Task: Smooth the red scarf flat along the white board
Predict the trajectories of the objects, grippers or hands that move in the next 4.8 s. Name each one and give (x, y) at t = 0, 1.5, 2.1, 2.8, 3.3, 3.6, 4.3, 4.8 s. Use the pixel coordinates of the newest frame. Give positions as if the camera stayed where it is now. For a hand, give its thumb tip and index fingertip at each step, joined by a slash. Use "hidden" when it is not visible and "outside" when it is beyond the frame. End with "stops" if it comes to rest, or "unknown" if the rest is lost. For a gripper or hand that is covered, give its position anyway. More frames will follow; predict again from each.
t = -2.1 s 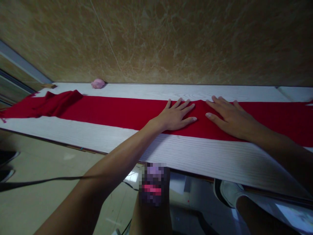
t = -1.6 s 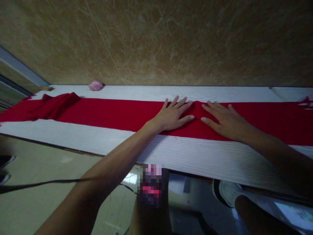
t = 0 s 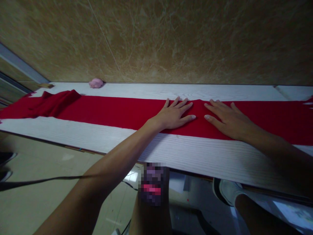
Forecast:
right hand: (204, 115)/(202, 103) (201, 114)/(201, 101) (194, 114)/(193, 103) (197, 116)/(198, 104) (200, 112)/(198, 103) (202, 113)/(198, 103) (208, 110)/(205, 101) (206, 112)/(203, 103)

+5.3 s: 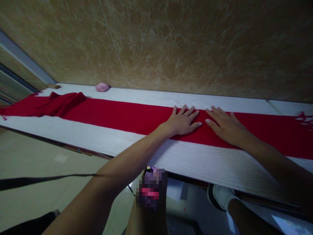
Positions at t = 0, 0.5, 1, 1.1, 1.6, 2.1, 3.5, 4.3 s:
right hand: (206, 120)/(203, 111) (205, 122)/(202, 112) (205, 121)/(203, 112) (206, 121)/(203, 112) (207, 120)/(205, 111) (208, 121)/(207, 111) (233, 116)/(228, 106) (242, 115)/(236, 105)

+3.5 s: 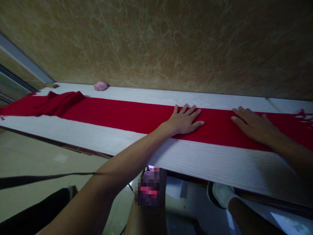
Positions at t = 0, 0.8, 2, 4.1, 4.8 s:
right hand: (233, 114)/(228, 104) (242, 113)/(236, 103) unknown

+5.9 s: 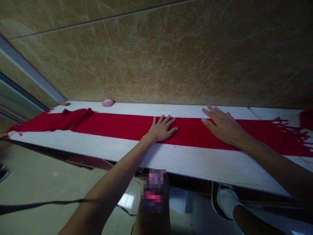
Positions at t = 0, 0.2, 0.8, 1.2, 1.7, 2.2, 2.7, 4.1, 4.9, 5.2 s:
right hand: (200, 120)/(199, 111) (184, 128)/(185, 118) (183, 128)/(184, 120) (179, 130)/(180, 122) stops

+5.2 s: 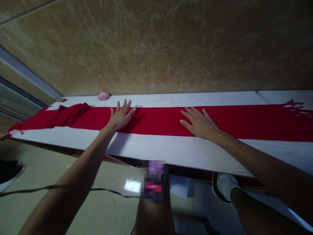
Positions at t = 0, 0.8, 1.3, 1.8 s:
left hand: (135, 110)/(132, 103) (131, 111)/(129, 105) (129, 110)/(126, 106) (123, 110)/(119, 106)

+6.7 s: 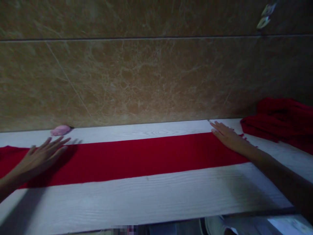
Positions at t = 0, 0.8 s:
long red fringed scarf: (142, 157) (135, 155)
left hand: (66, 149)/(74, 135) (92, 146)/(93, 138)
right hand: (211, 130)/(208, 124) (198, 139)/(199, 131)

